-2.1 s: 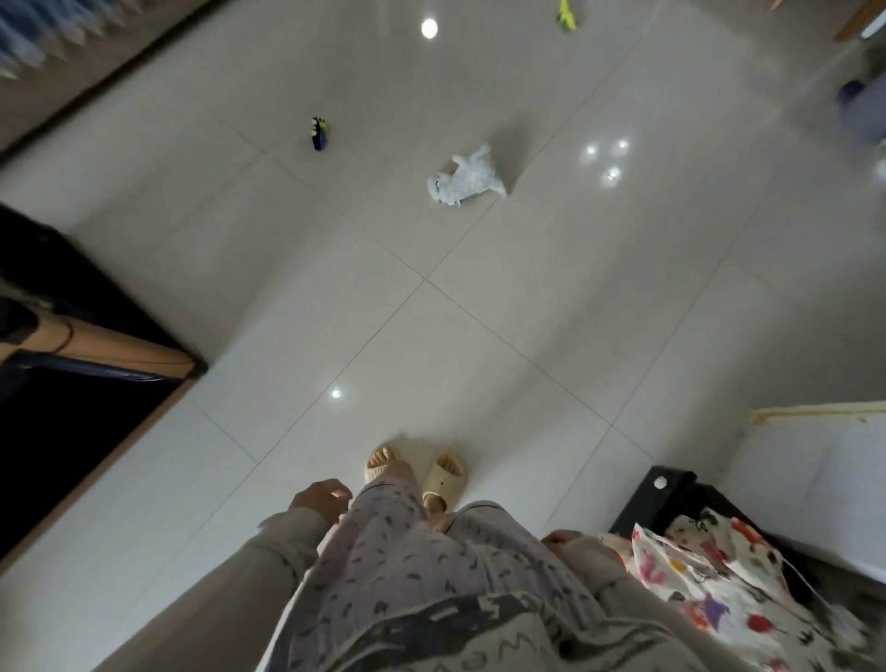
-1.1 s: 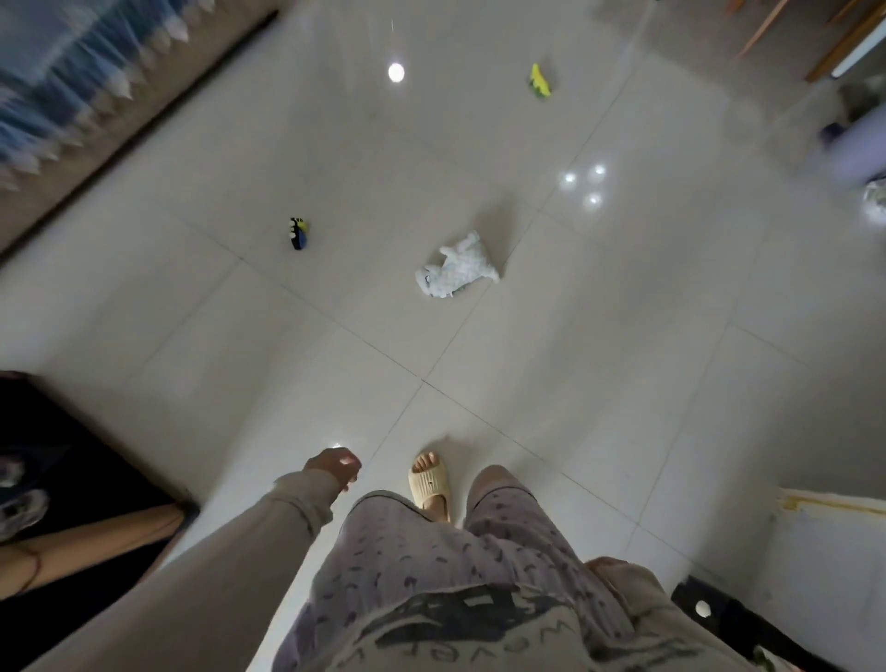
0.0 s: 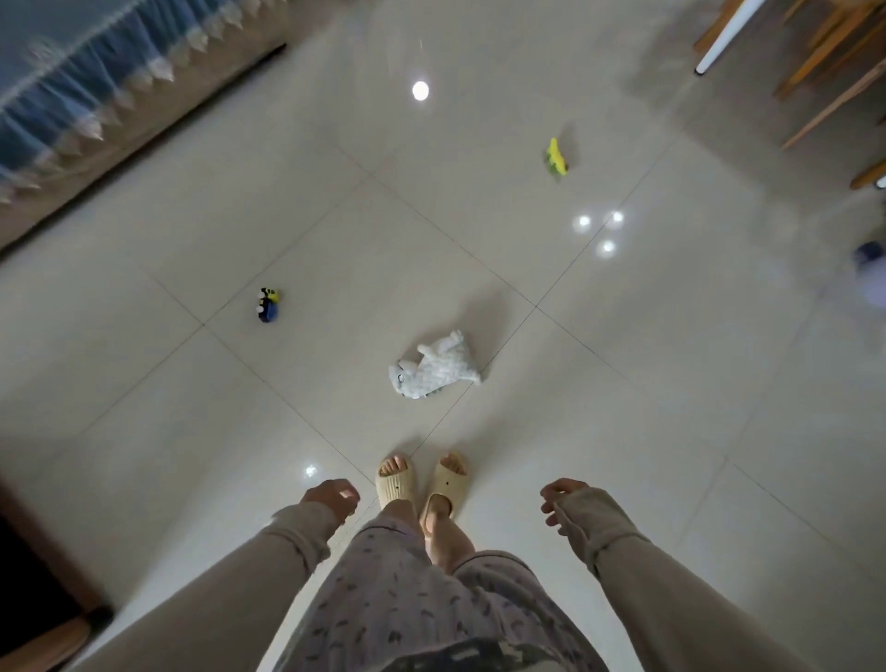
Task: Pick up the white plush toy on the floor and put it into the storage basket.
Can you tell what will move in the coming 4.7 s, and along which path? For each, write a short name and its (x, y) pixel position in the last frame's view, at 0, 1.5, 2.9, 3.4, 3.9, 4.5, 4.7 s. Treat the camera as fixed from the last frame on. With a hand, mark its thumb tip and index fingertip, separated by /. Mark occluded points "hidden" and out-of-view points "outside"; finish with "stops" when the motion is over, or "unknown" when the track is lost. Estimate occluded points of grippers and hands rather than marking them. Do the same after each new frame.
white plush toy: (436, 367) (431, 373) (459, 359) (491, 204) (511, 73) outside outside
left hand: (348, 499)/(359, 505) (400, 371)/(396, 377) (373, 328)/(374, 319) (412, 189)/(413, 188) (441, 50)/(444, 45) outside outside
right hand: (545, 496)/(541, 503) (460, 353)/(461, 366) (549, 368)/(543, 371) (568, 193)/(562, 205) (580, 72)/(577, 82) outside outside

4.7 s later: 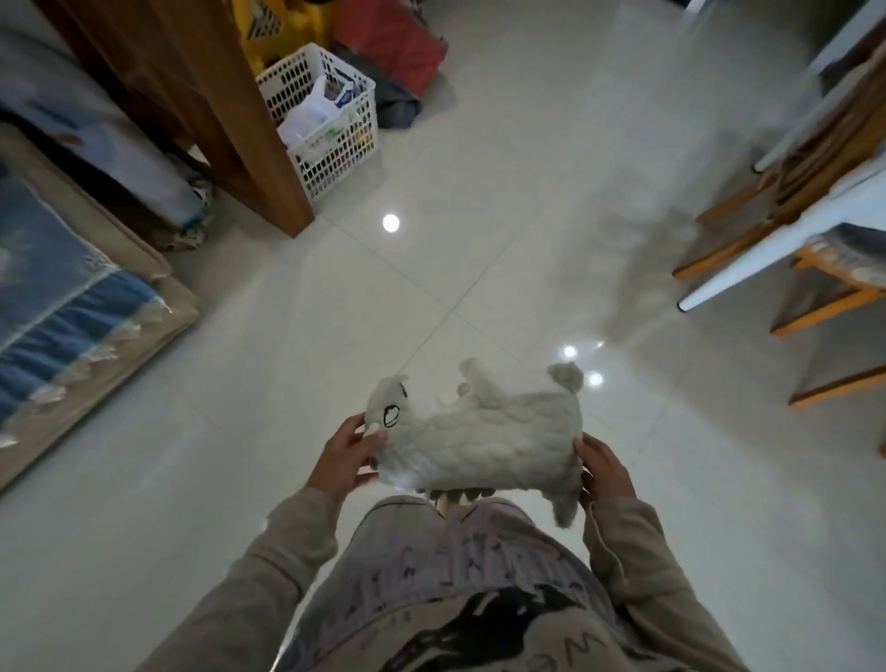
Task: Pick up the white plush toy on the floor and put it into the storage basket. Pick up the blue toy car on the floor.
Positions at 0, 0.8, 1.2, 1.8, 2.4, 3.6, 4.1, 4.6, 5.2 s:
white plush toy: (478, 441) (456, 151) (434, 58) (384, 4) outside (302, 124) (298, 116) stops
left hand: (382, 433)/(386, 421) (385, 152)/(387, 153) (366, 59)/(366, 56) (342, 35)/(336, 26) outside (274, 147)/(272, 153) (278, 133)/(274, 137) (313, 89)/(322, 97) (296, 69)/(302, 83)
right hand: (572, 446)/(569, 440) (529, 163)/(528, 169) (503, 77)/(501, 83) (436, 2)/(434, 11) outside (323, 112)/(332, 120) (329, 109)/(333, 115) (363, 50)/(369, 62) outside

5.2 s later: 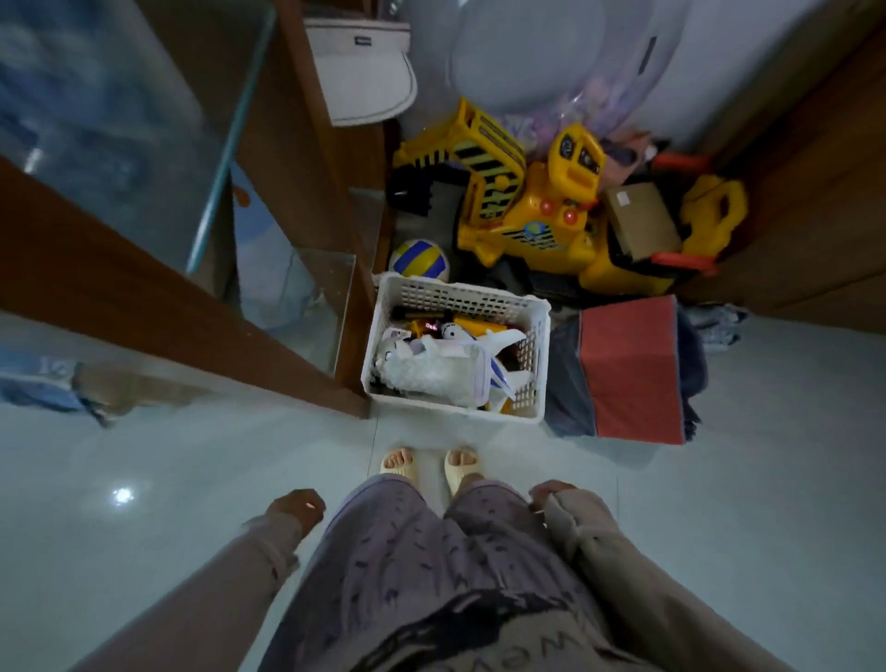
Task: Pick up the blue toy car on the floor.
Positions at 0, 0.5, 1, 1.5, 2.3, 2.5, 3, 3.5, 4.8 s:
left hand: (309, 514)/(316, 512) (381, 630)/(388, 620) outside outside outside outside outside outside outside

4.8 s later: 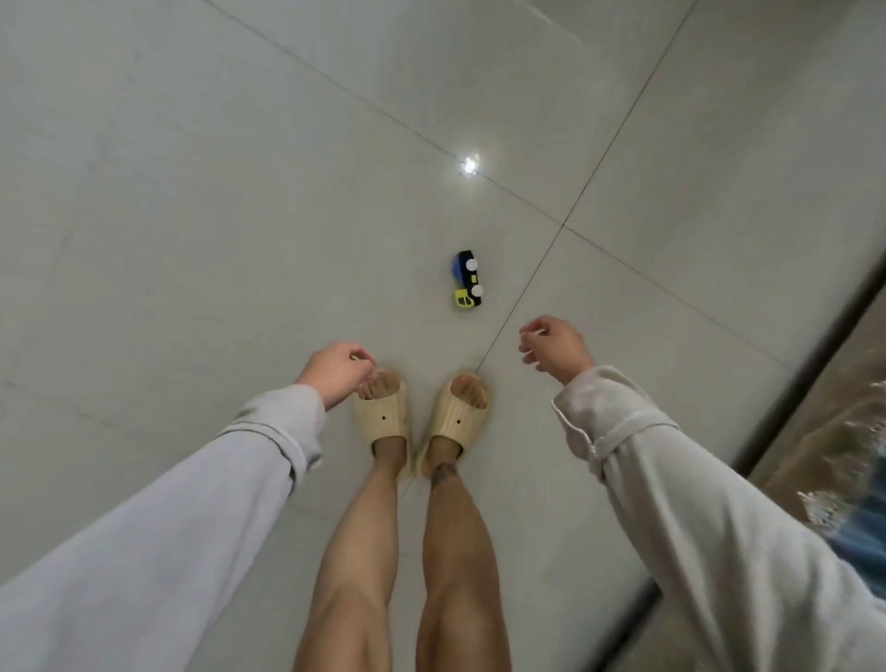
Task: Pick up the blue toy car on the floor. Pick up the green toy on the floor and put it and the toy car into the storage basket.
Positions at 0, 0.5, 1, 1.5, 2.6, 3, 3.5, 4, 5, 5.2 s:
blue and yellow toy car: (467, 280) (463, 276) (505, 354) hidden hidden outside outside outside outside outside
left hand: (364, 366)/(373, 366) (384, 338)/(393, 338) (358, 377)/(376, 377) unknown
right hand: (528, 337)/(517, 336) (448, 281)/(471, 278) (489, 366)/(488, 362) unknown

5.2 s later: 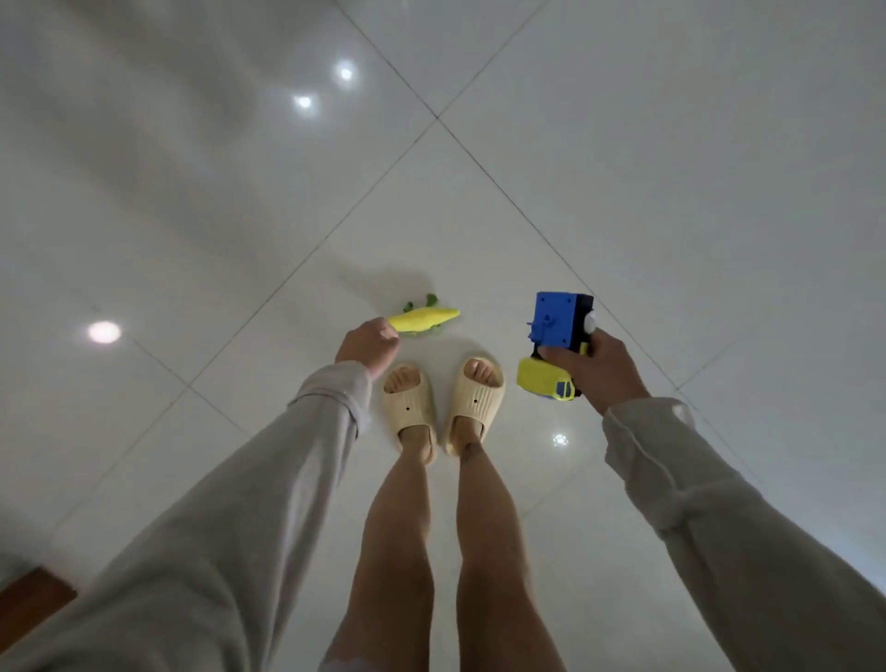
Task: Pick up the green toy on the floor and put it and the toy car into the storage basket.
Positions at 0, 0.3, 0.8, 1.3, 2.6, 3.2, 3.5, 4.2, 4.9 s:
blue and yellow toy car: (556, 344) (528, 320) (532, 363) outside outside outside hidden outside outside
green toy crocodile: (422, 319) (424, 317) (406, 335) (196, 600) outside outside outside outside outside
left hand: (389, 338)/(395, 341) (438, 338)/(434, 307) (425, 324)/(406, 318) outside/(197, 584) outside outside outside unknown
right hand: (539, 349)/(539, 338) (515, 324)/(516, 318) (522, 367)/(517, 357) outside/(621, 648) outside outside unknown

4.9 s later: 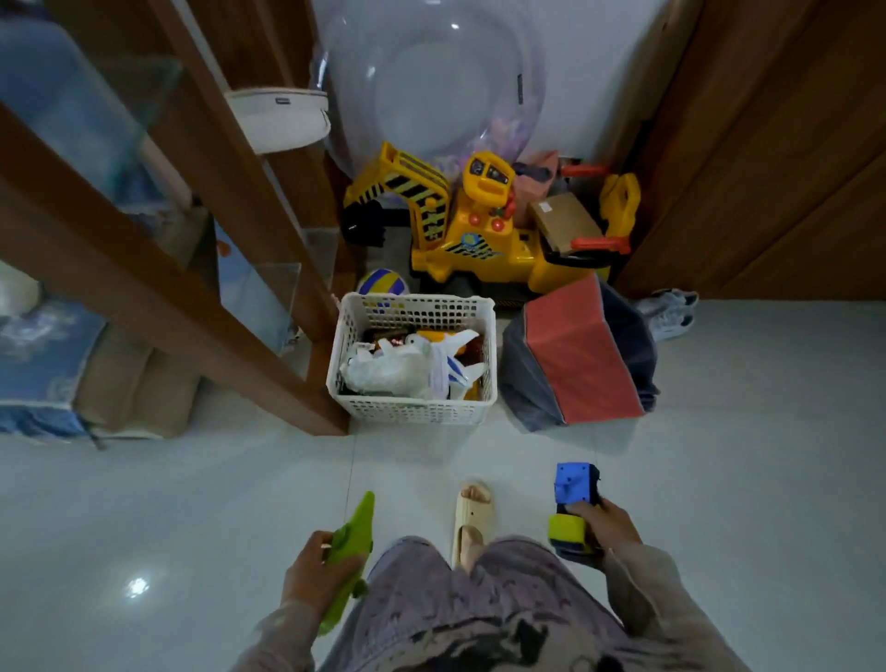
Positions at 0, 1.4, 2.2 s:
blue and yellow toy car: (574, 509) (454, 367) (441, 384)
green toy crocodile: (347, 558) (377, 370) (361, 383)
left hand: (363, 558)/(347, 546) (376, 375)/(368, 370) (355, 390)/(362, 389)
right hand: (562, 512)/(564, 507) (452, 374)/(451, 371) (435, 384)/(441, 383)

